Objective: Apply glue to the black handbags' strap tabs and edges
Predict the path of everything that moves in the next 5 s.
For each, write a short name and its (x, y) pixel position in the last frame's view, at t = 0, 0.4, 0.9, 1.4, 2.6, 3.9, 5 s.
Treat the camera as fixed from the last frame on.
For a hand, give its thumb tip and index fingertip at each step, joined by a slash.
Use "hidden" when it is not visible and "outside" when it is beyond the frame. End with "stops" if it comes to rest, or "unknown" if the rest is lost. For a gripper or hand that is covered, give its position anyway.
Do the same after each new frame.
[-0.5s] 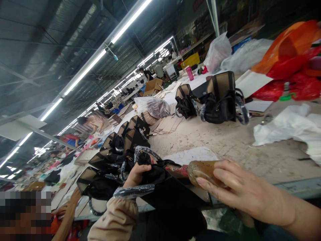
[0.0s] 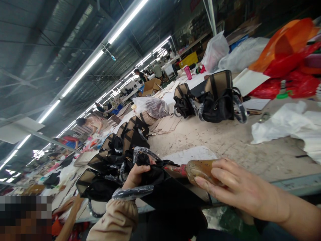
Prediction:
black handbag with plastic-wrapped handles: (168, 189) (167, 189) (169, 189) (170, 187) (171, 185) (174, 185) (176, 184)
amber glue bottle with red nozzle: (201, 172) (202, 171) (205, 172) (206, 171) (214, 172) (226, 176) (228, 174)
left hand: (149, 168)/(150, 164) (149, 167)/(150, 163) (150, 167)/(152, 163) (152, 166)/(153, 162) (161, 165)/(161, 160) (165, 163)/(165, 159) (169, 162)/(168, 157)
right hand: (216, 184)/(197, 181) (219, 183)/(199, 179) (222, 184)/(201, 180) (223, 181)/(202, 177) (233, 184)/(210, 176) (245, 184)/(216, 177) (245, 178)/(220, 174)

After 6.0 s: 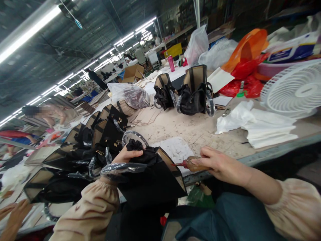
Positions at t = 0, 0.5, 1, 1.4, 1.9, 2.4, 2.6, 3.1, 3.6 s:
amber glue bottle with red nozzle: (196, 164) (199, 168) (197, 164) (199, 166) (199, 169) (201, 170) (200, 165) (201, 168) (200, 170)
right hand: (208, 164)/(190, 163) (209, 167)/(193, 168) (209, 164)/(191, 163) (209, 166)/(193, 164) (210, 169)/(194, 169) (210, 170)/(195, 168) (210, 166)/(194, 163) (211, 170)/(195, 167) (209, 172)/(192, 169)

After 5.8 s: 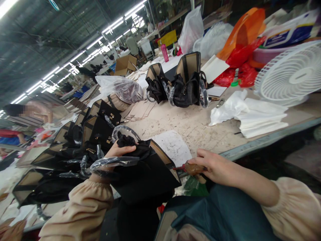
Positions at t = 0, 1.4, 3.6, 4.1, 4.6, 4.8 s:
black handbag with plastic-wrapped handles: (143, 171) (143, 172) (137, 173) (135, 167) (138, 169) (138, 165)
amber glue bottle with red nozzle: (194, 167) (195, 167) (213, 133) stops
left hand: (137, 146)/(136, 143) (138, 146)/(135, 142) (111, 189)/(115, 178) (133, 192)/(132, 192) (147, 190)/(144, 190) (142, 188)/(140, 191)
right hand: (203, 169)/(187, 167) (205, 168)/(187, 163) (159, 209)/(157, 190) (148, 170)/(152, 172) (150, 189)/(149, 180) (153, 185)/(150, 178)

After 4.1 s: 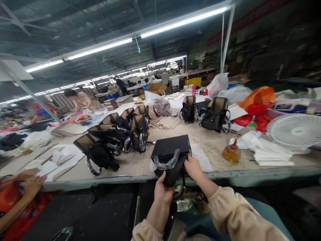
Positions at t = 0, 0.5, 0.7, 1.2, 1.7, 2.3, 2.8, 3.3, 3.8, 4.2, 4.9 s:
black handbag with plastic-wrapped handles: (171, 155) (172, 157) (172, 154) (177, 153) (178, 151) (179, 150) (173, 148) stops
amber glue bottle with red nozzle: (232, 153) (232, 153) (232, 153) (232, 153) (232, 153) (232, 153) (232, 153) (228, 155) (222, 156) (213, 161) (210, 159)
left hand: (166, 172)/(165, 171) (176, 174)/(175, 173) (174, 170)/(173, 171) (179, 165)/(178, 165) (176, 163)/(175, 165) (176, 162)/(174, 167) (170, 159)/(169, 165) (169, 158)/(169, 164) (168, 159)/(168, 165) (169, 159)/(170, 166) (171, 159)/(170, 166)
right hand: (179, 160)/(181, 164) (178, 174)/(178, 168) (180, 173)/(177, 168) (182, 174)/(177, 170) (182, 175)/(178, 169) (186, 178)/(181, 175) unknown

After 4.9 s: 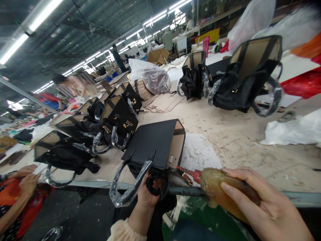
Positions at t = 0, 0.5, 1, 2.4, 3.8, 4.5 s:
black handbag with plastic-wrapped handles: (154, 149) (155, 149) (155, 150) (153, 155) (151, 155) (150, 157)
amber glue bottle with red nozzle: (224, 190) (225, 192) (225, 192) (210, 174) (210, 177) (210, 164)
left hand: (150, 171)/(151, 179) (150, 171)/(152, 178) (151, 172)/(151, 180) (146, 177)/(145, 185) (144, 178)/(141, 184) (142, 179)/(140, 184)
right hand: (225, 185)/(223, 176) (226, 186)/(223, 179) (224, 184)/(221, 177) (211, 170)/(210, 167) (209, 169)/(207, 166) (210, 159)/(210, 157)

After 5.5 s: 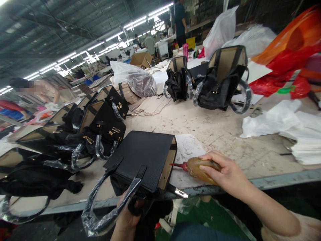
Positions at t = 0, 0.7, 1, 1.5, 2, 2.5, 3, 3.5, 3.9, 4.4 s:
black handbag with plastic-wrapped handles: (142, 163) (142, 163) (142, 162) (142, 162) (137, 166) (128, 171) (137, 169) (141, 167) (148, 157) (152, 156)
amber glue bottle with red nozzle: (201, 170) (202, 169) (202, 185) (203, 168) (198, 156) (200, 177) (196, 188) (196, 190) (200, 180) (202, 181)
right hand: (202, 164)/(201, 162) (203, 165)/(202, 162) (202, 178)/(200, 174) (203, 163)/(202, 160) (203, 158)/(198, 153) (202, 175)/(199, 170) (199, 184)/(194, 180) (200, 187)/(194, 183) (206, 182)/(197, 178) (209, 183)/(200, 178)

